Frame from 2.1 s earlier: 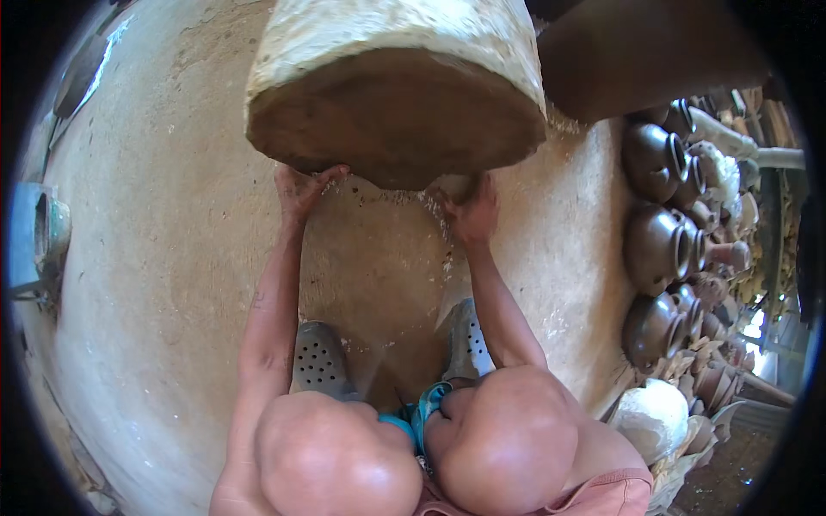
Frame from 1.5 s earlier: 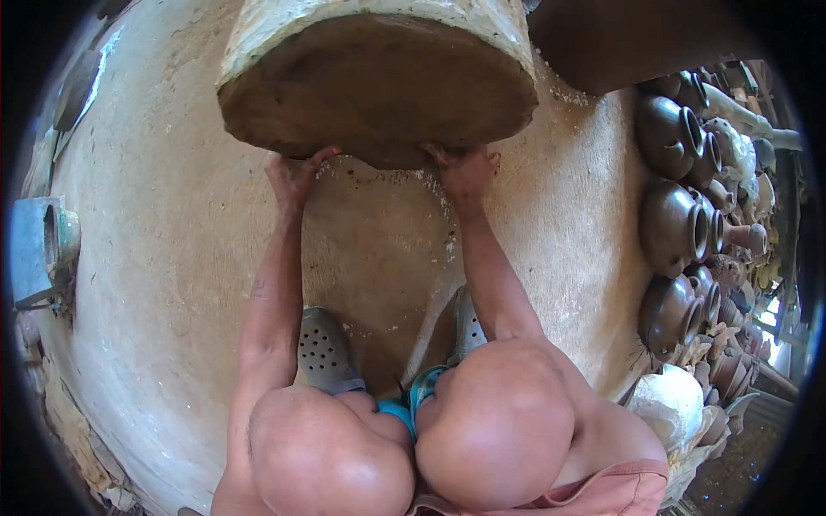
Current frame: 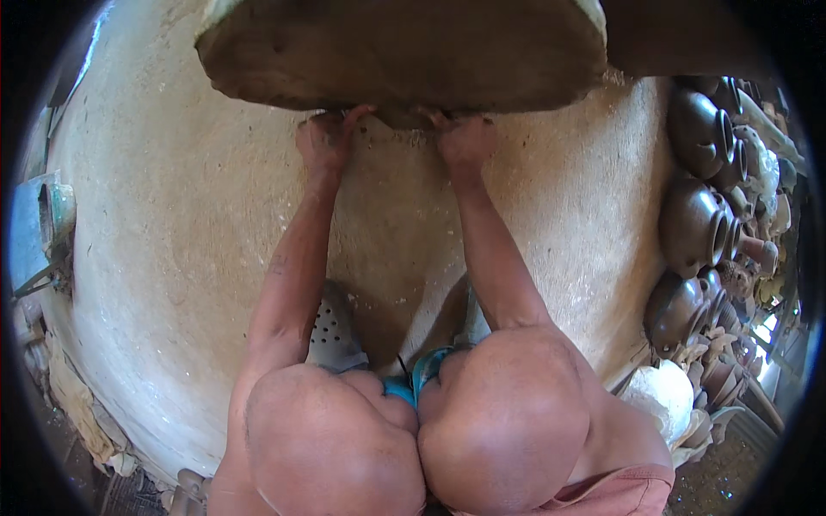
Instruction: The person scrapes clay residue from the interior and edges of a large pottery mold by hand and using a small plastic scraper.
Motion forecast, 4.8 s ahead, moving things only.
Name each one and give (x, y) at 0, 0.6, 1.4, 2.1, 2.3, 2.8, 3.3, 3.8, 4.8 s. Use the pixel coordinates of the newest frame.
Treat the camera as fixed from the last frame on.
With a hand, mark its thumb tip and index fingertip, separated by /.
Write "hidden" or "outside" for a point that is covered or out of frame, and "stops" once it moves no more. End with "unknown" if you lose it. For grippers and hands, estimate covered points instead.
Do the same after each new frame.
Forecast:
left hand: (374, 110)/(346, 130) (385, 109)/(366, 124) (380, 106)/(360, 118) (371, 108)/(354, 118) (362, 105)/(345, 117) (343, 104)/(316, 128) (342, 103)/(313, 104) (342, 103)/(315, 103) (324, 119)/(306, 106)
right hand: (427, 115)/(452, 124) (408, 113)/(428, 119) (404, 110)/(425, 113) (429, 115)/(447, 121) (431, 107)/(452, 114) (428, 109)/(453, 121) (433, 121)/(459, 123) (467, 101)/(492, 90) (510, 91)/(537, 77)

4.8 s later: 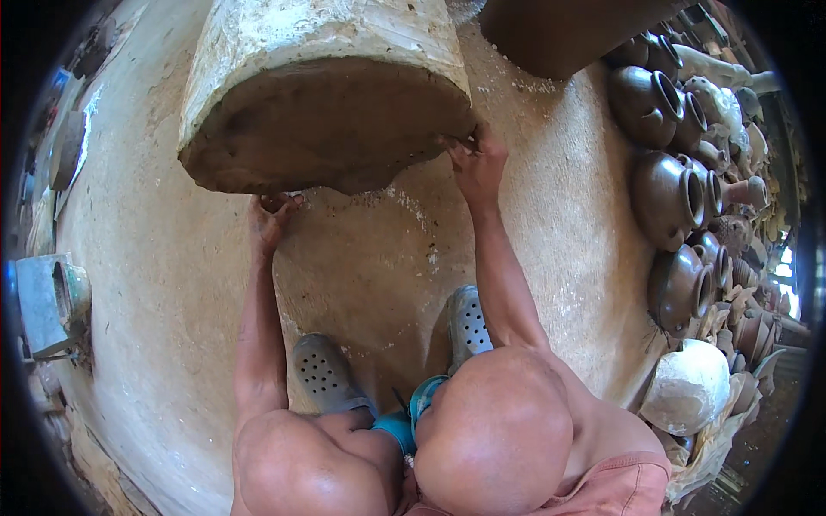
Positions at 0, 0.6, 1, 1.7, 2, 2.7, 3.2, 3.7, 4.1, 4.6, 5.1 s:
left hand: (296, 199)/(281, 190) (286, 190)/(242, 163) (278, 179)/(237, 149) (248, 164)/(197, 119) (248, 160)/(200, 120) (224, 159)/(191, 130) (236, 143)/(197, 103) (243, 130)/(195, 95) (258, 120)/(209, 83) (264, 112)/(211, 74) (285, 109)/(220, 54)
right hand: (437, 137)/(458, 116) (450, 131)/(468, 111) (462, 126)/(476, 108) (460, 129)/(475, 105) (460, 129)/(475, 104) (452, 116)/(477, 88) (445, 109)/(479, 69) (403, 95)/(439, 36) (398, 91)/(428, 26) (393, 89)/(423, 22) (371, 83)/(411, 21)

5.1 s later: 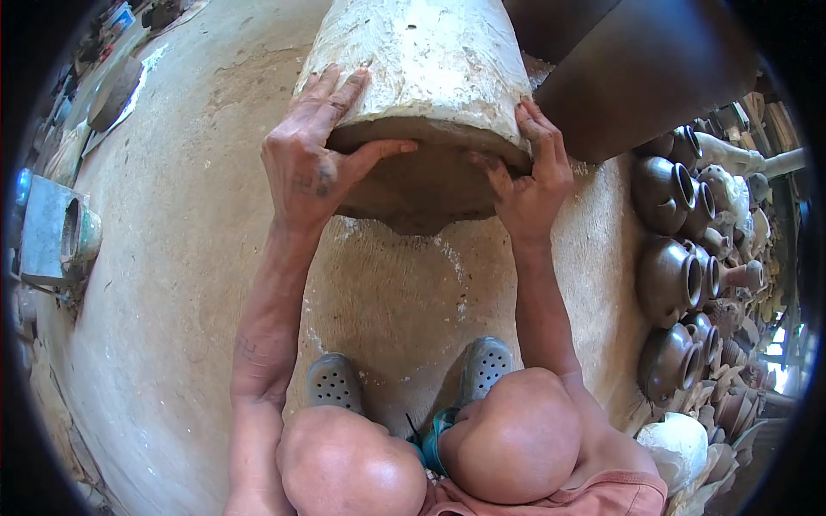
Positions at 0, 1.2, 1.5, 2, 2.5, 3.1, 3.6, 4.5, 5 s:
lump of excess brown clay: (426, 133) (432, 161) (422, 215) (419, 239) (413, 213) (415, 242) (398, 235) (406, 258) (409, 258)
left hand: (398, 145)/(358, 72) (401, 165)/(413, 162) (387, 233)/(395, 233) (334, 223)/(346, 219) (310, 194)/(277, 169) (303, 208)/(257, 194) (318, 212)/(297, 198) (387, 268)/(377, 251) (391, 241)/(381, 228)
right hand: (474, 148)/(520, 108) (483, 178)/(485, 169) (482, 221)/(485, 223) (505, 242)/(502, 239) (507, 215)/(538, 195) (500, 238)/(521, 221) (442, 240)/(456, 220) (414, 271)/(417, 257) (410, 262)/(421, 240)

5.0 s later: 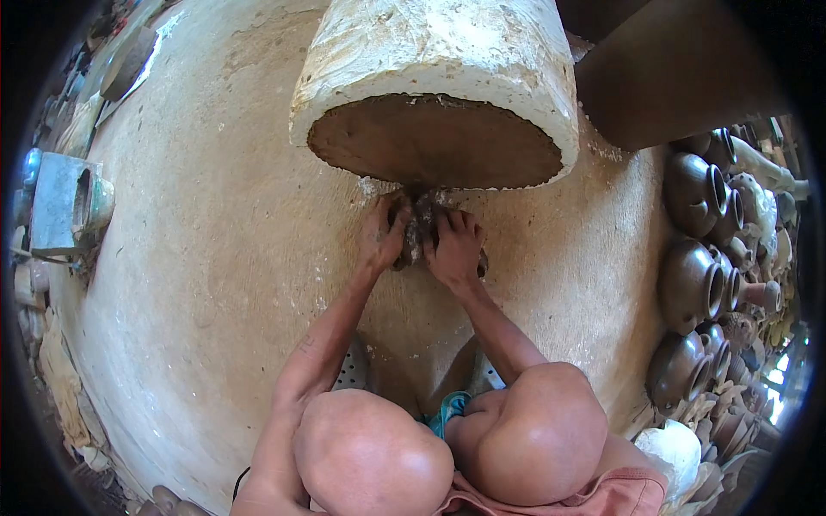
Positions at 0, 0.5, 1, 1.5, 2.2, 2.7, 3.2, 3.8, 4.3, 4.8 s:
lump of excess brown clay: (422, 232) (436, 288) (391, 314) (390, 305) outside outside outside outside outside outside
left hand: (404, 213)/(394, 198) (431, 314)/(402, 266) (369, 311)/(381, 275) (390, 284)/(414, 246) unknown
right hand: (422, 237)/(436, 214) (458, 301)/(468, 268) (422, 336)/(410, 299) (437, 394)/(422, 274) unknown

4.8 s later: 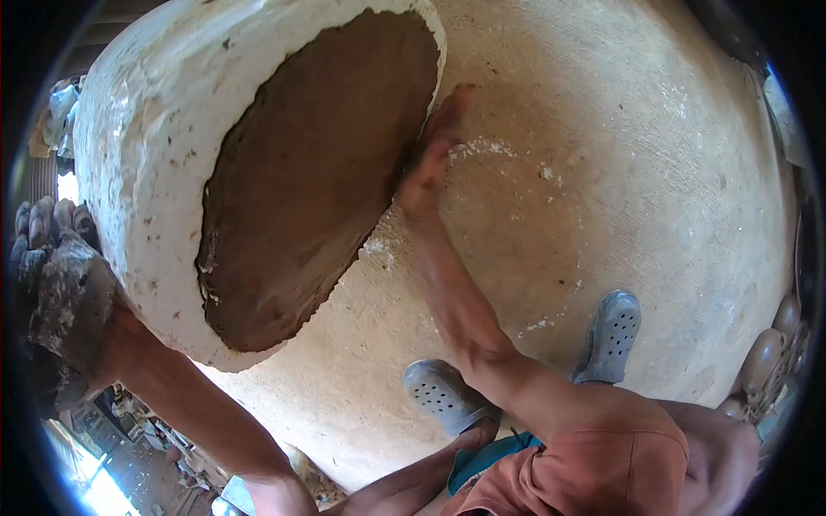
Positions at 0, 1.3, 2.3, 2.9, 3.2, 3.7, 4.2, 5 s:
lump of excess brown clay: (62, 322) hidden (59, 217) (67, 223) (57, 215) (65, 238) (57, 318) (64, 317)
right hand: (448, 150)/(479, 99) (404, 222)/(441, 162) (348, 276)/(409, 180) (283, 310)/(373, 201) (312, 309)/(405, 192) (468, 203)/(515, 147) (440, 127)/(479, 72) outside

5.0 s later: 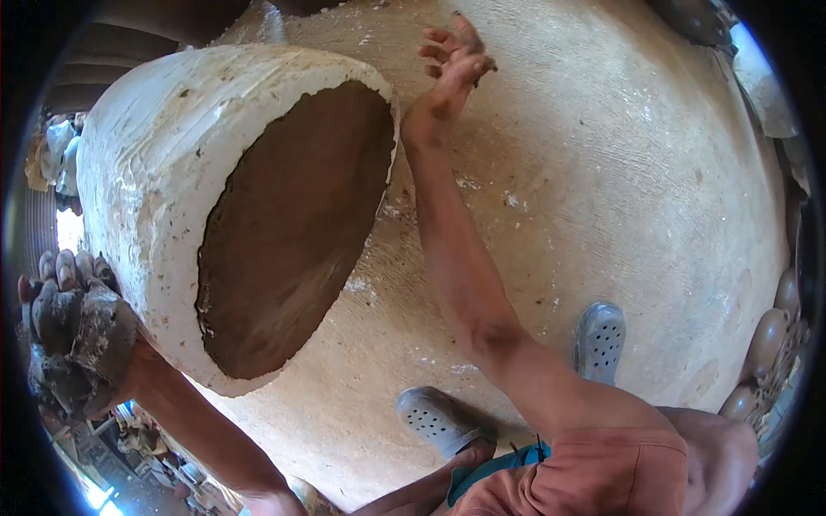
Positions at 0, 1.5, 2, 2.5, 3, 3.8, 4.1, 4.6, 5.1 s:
lump of excess brown clay: (80, 346) (307, 177) outside (145, 458) (111, 418) (127, 347) stops
red plastic scraper: hidden hidden (173, 411) (173, 411) (173, 411) (173, 411) (173, 411) (171, 423) (203, 420)
left hand: (49, 383)/(38, 276) (80, 241)/(107, 208) unknown

